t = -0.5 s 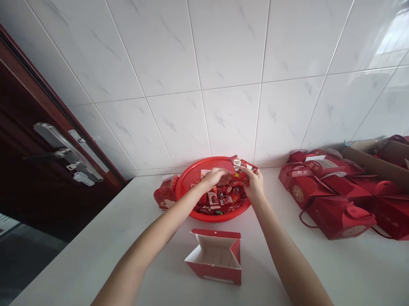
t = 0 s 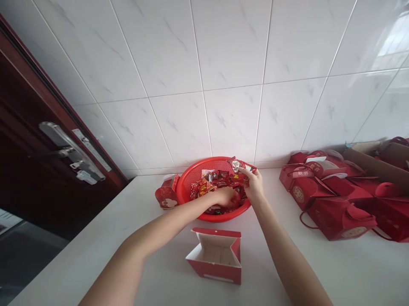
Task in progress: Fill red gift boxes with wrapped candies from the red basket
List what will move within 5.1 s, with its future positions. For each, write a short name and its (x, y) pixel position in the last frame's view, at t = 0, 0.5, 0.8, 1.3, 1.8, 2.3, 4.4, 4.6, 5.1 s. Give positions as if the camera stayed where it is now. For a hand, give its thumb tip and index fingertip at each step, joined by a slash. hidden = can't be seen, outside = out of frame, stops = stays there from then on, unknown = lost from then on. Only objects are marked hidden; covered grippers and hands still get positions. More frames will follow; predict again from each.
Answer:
red gift box with window: (216, 256) (216, 256) (216, 256) (216, 256) (216, 256) (218, 267) (221, 243) stops
handful of red wrapped candies: (240, 171) (236, 171) (231, 179) (229, 187) (234, 189) (230, 238) (222, 207) (221, 211) (218, 208)
left hand: (233, 206)/(232, 205) (229, 189)/(226, 188) (216, 184)/(213, 180) (203, 183)/(205, 187) (197, 194)/(202, 189) (200, 245)/(212, 246) (210, 231)/(209, 218) (208, 238)/(216, 213) (207, 235)/(215, 214)
right hand: (238, 168)/(244, 166) (238, 165)/(239, 163) (232, 174)/(229, 170) (231, 179)/(227, 175) (238, 190)/(232, 179) (236, 240)/(227, 221) (213, 220)/(213, 204) (218, 221)/(215, 210) (226, 207)/(222, 198)

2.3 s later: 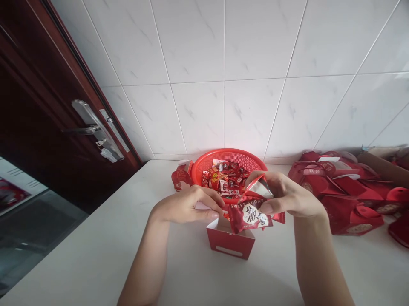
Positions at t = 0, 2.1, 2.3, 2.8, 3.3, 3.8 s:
red gift box with window: (231, 240) (232, 222) (232, 222) (232, 220) (232, 223) (232, 224)
handful of red wrapped candies: (254, 209) (241, 188) (238, 193) (239, 188) (234, 203) hidden
left hand: (221, 217)/(230, 219) (228, 208)/(225, 198) (225, 214)/(231, 195) (224, 212)/(230, 196) (220, 209)/(234, 193) (219, 207)/(234, 194)
right hand: (260, 211)/(251, 196) (232, 198)/(232, 185) (235, 201)/(233, 191) (247, 187)/(243, 179) (235, 205)/(229, 199) (232, 206)/(229, 217)

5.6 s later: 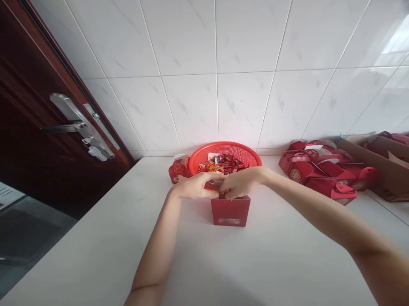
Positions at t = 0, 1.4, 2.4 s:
red gift box with window: (231, 209) (237, 207) (237, 202)
left hand: (219, 195)/(233, 182) (227, 184)/(234, 173) (229, 184)/(229, 187)
right hand: (225, 196)/(227, 195) (250, 184)/(248, 176) (249, 182)/(246, 184)

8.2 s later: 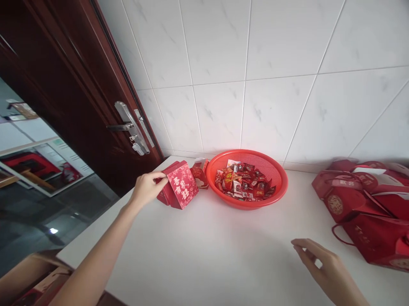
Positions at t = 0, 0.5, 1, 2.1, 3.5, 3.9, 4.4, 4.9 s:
red floral gift box: (183, 184) (192, 190) (191, 190) (197, 207) (250, 239) (244, 235) (232, 228) (230, 227)
left hand: (168, 179)/(168, 181) (170, 178)/(170, 179) (181, 178)/(192, 173) (208, 184)/(209, 189) (247, 225)/(257, 228) (232, 228)/(253, 215) (232, 212)/(251, 213) (229, 172)/(234, 170)
right hand: (295, 247)/(291, 249) (294, 248)/(290, 249) (292, 247)/(288, 250) (290, 247)/(286, 250) (276, 281)/(267, 270) (259, 255)/(258, 241) (266, 201)/(262, 194) (257, 174)/(255, 176)

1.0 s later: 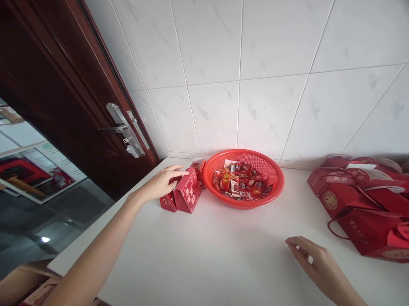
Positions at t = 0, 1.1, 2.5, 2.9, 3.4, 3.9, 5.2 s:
red floral gift box: (188, 191) (194, 209) (248, 238) (243, 234) (230, 228) stops
left hand: (177, 180)/(188, 174) (205, 185)/(206, 190) (244, 226)/(255, 228) (230, 229)/(250, 215) (229, 213)/(249, 212) (226, 172)/(231, 170) unknown
right hand: (290, 244)/(286, 248) (288, 245)/(284, 248) (275, 280)/(265, 269) (258, 255)/(256, 241) (263, 200)/(259, 193) (253, 173)/(252, 175) (251, 172)/(259, 174)

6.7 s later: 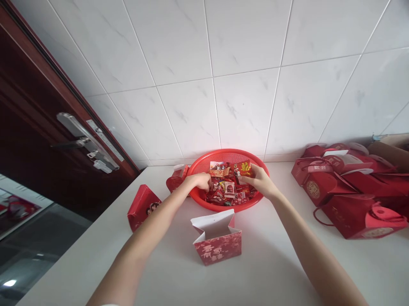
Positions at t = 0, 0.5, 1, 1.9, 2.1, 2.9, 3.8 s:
left hand: (208, 191)/(210, 188) (212, 193)/(214, 185) (216, 195)/(215, 190) (241, 168)/(237, 164) (236, 169)/(232, 172) (224, 196)/(230, 189) (224, 186)/(230, 182)

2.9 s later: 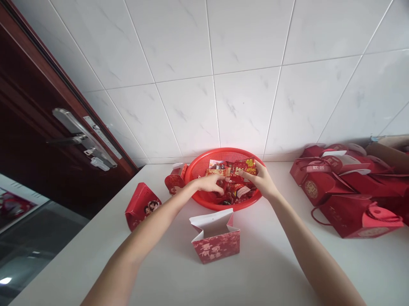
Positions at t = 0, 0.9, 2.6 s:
handful of red and yellow wrapped candies: (247, 168) (247, 168) (258, 161)
left hand: (223, 195)/(229, 188) (223, 185)/(229, 181) unknown
right hand: (238, 170)/(241, 165) (239, 169)/(241, 164) (250, 160)/(254, 158)

